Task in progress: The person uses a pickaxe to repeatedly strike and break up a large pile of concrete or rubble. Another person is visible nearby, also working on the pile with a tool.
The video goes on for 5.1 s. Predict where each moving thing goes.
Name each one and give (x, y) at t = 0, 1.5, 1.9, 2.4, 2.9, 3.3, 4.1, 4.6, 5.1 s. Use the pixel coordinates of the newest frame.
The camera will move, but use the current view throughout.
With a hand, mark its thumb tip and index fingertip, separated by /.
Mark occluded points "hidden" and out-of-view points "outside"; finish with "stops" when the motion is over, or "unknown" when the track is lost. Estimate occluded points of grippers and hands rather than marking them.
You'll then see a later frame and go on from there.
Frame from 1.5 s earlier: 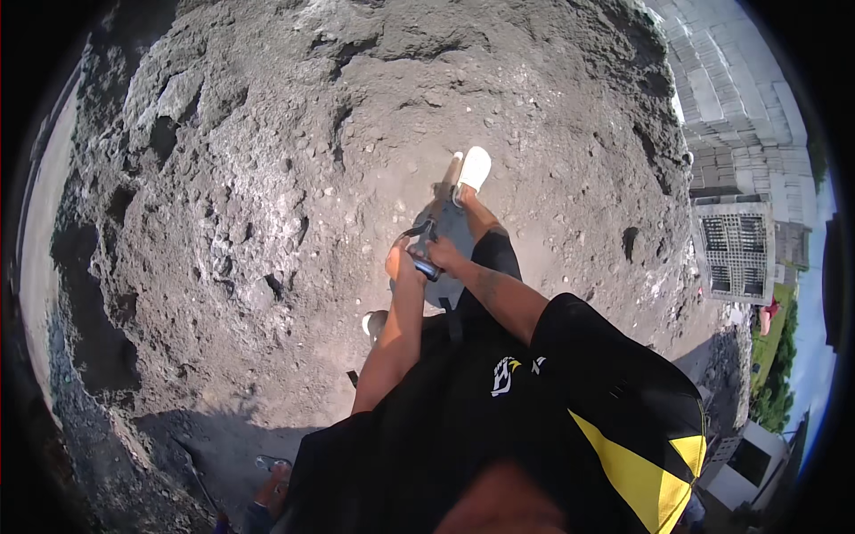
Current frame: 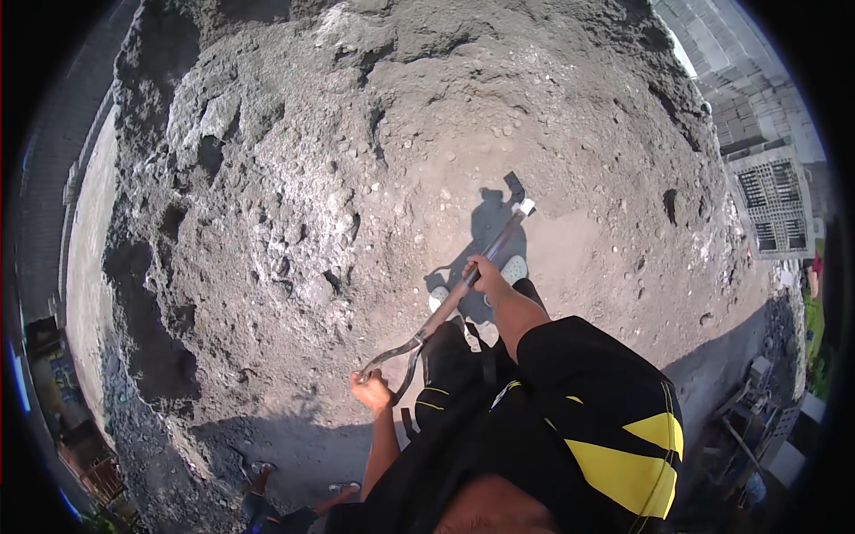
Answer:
metal shovel with D-handle: (478, 268) (542, 381) (551, 206) (553, 120) (547, 106) (497, 161) (516, 192) (494, 265) (575, 402)
left hand: (376, 372)/(368, 375) (482, 471)/(474, 465) (530, 263)/(518, 256) (545, 142)/(543, 138) (522, 132)/(522, 132) (434, 232)/(435, 235) (428, 289)/(426, 292) (341, 334)/(336, 334) (501, 324)/(500, 317)
right hand: (468, 256)/(471, 261) (526, 339)/(529, 344) (541, 205)/(533, 225) (558, 145)/(557, 154) (545, 124)/(539, 124) (508, 163)/(516, 174) (505, 189)/(508, 190) (476, 257)/(478, 260) (575, 385)/(573, 387)

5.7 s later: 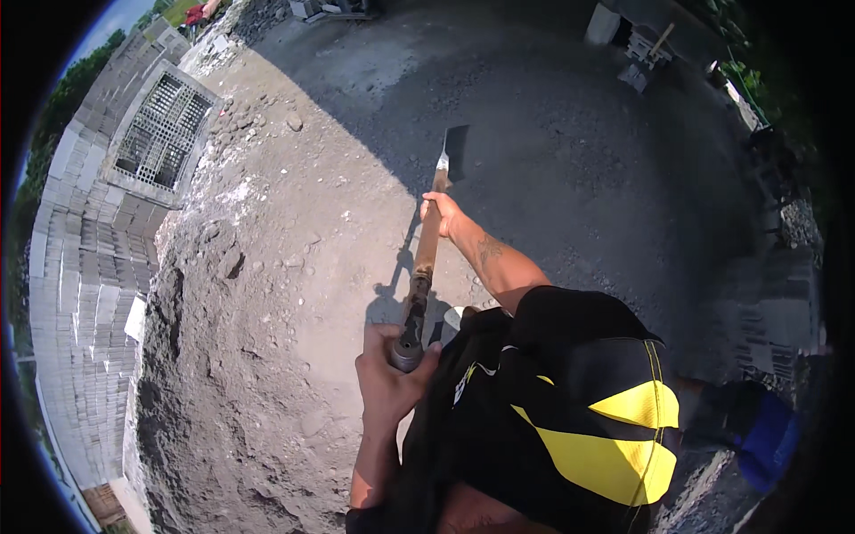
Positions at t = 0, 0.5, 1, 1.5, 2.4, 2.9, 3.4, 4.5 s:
metal shovel with D-handle: (429, 240) (377, 438) (286, 458) (286, 455) (327, 423) (335, 444) (372, 395) (361, 347)
left hand: (432, 347)/(400, 327) (441, 513)/(438, 511) (305, 472)/(309, 473) (316, 472)/(315, 473) (406, 445)/(407, 445) (419, 495)/(421, 500) (412, 511)/(410, 513) (382, 449)/(373, 455)
right hand: (424, 194)/(428, 199) (394, 431)/(395, 423) (304, 446)/(311, 444) (303, 453)/(316, 448) (326, 431)/(324, 425) (334, 439)/(335, 436) (365, 402)/(367, 402) (355, 322)/(358, 321)

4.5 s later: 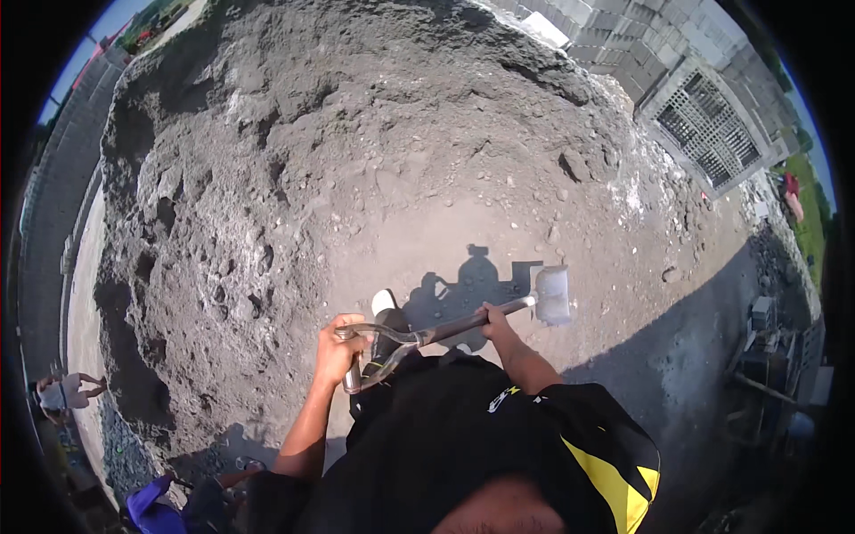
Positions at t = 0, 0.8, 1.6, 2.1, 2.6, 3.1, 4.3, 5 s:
metal shovel with D-handle: (468, 323) (209, 223) (211, 209) (260, 214) (235, 236) (247, 254) (412, 289) (473, 427)
left hand: (368, 340)/(362, 324) (211, 253)/(209, 255) (219, 245)/(221, 243) (297, 244)/(299, 244) (240, 286)/(240, 289) (231, 331)/(230, 335) (276, 262)/(272, 263) (345, 373)/(373, 361)
right hand: (483, 302)/(483, 305) (223, 242)/(233, 240) (213, 236)/(224, 236) (306, 239)/(306, 235) (317, 232)/(325, 229) (247, 248)/(258, 254) (418, 277)/(413, 277) (522, 421)/(517, 423)

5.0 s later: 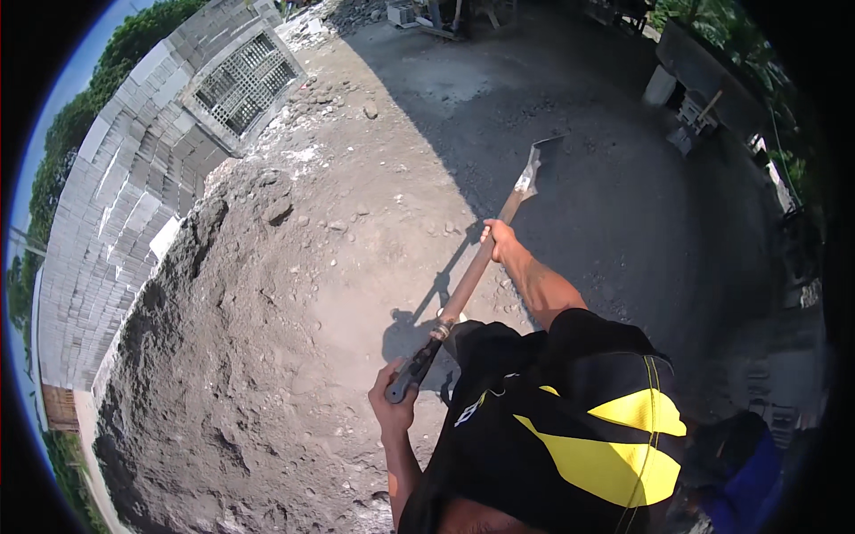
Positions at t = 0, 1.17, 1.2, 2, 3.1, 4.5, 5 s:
metal shovel with D-handle: (478, 264) outside outside outside (431, 511) (467, 247) (509, 206)
left hand: (417, 391)/(400, 364) outside outside outside (513, 505)/(515, 506) (402, 375)/(397, 382) (471, 341)/(457, 333)
right hand: (484, 222)/(487, 226) outside outside outside (413, 491)/(399, 479) (464, 216)/(468, 221) (502, 163)/(507, 170)

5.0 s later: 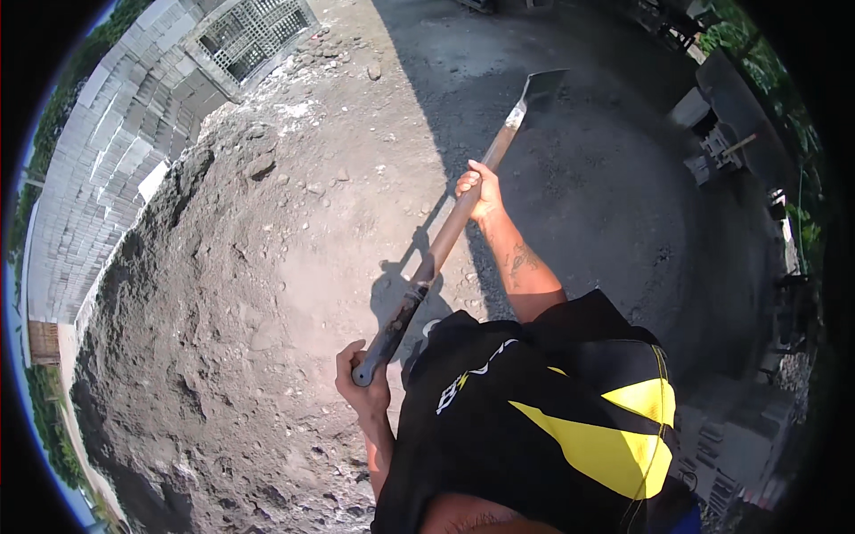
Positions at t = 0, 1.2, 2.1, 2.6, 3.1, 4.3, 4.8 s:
metal shovel with D-handle: (457, 222) outside (370, 515) (380, 513) (407, 507) (395, 362) (565, 262)
left hand: (378, 362)/(363, 352) outside (395, 488)/(394, 487) (418, 496)/(420, 496) (481, 506)/(483, 505) (422, 486)/(423, 493) (482, 387)/(481, 384)
right hand: (471, 165)/(475, 174) outside (400, 485)/(392, 481) (391, 471)/(387, 477) (403, 489)/(400, 473) (385, 360)/(390, 361) (586, 179)/(584, 191)

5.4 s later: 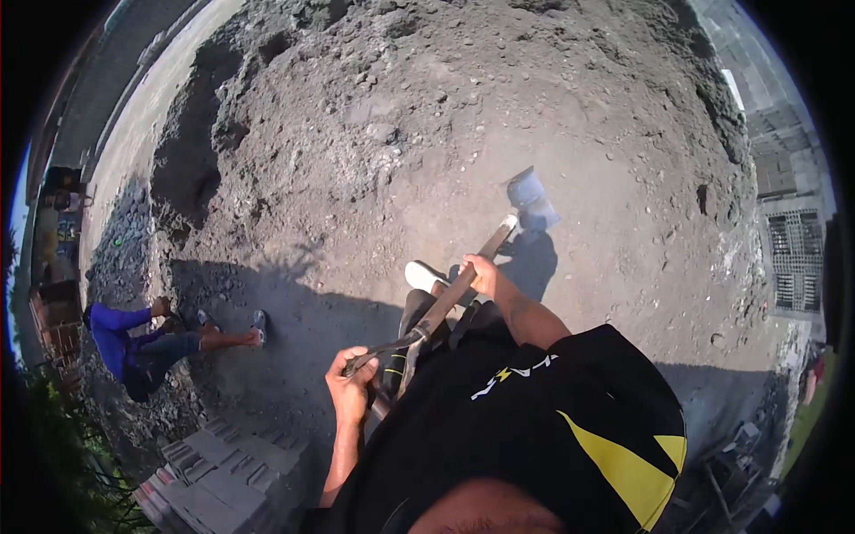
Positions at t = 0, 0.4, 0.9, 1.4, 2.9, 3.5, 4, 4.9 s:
metal shovel with D-handle: (465, 278) (371, 258) (344, 187) (357, 192) (468, 234) (583, 297) (441, 181) (380, 99)
left hand: (374, 360)/(366, 351) (351, 343)/(347, 347) (337, 217)/(332, 219) (359, 242)/(354, 243) (351, 243)/(347, 243) (489, 236)/(494, 214) (413, 256)/(404, 256) (372, 141)/(371, 137)
right hand: (465, 257)/(466, 260) (374, 258)/(379, 260) (368, 200)/(366, 210) (377, 210)/(391, 212) (508, 214)/(515, 223) (614, 297)/(614, 304) (433, 186)/(436, 190) (375, 137)/(380, 142)

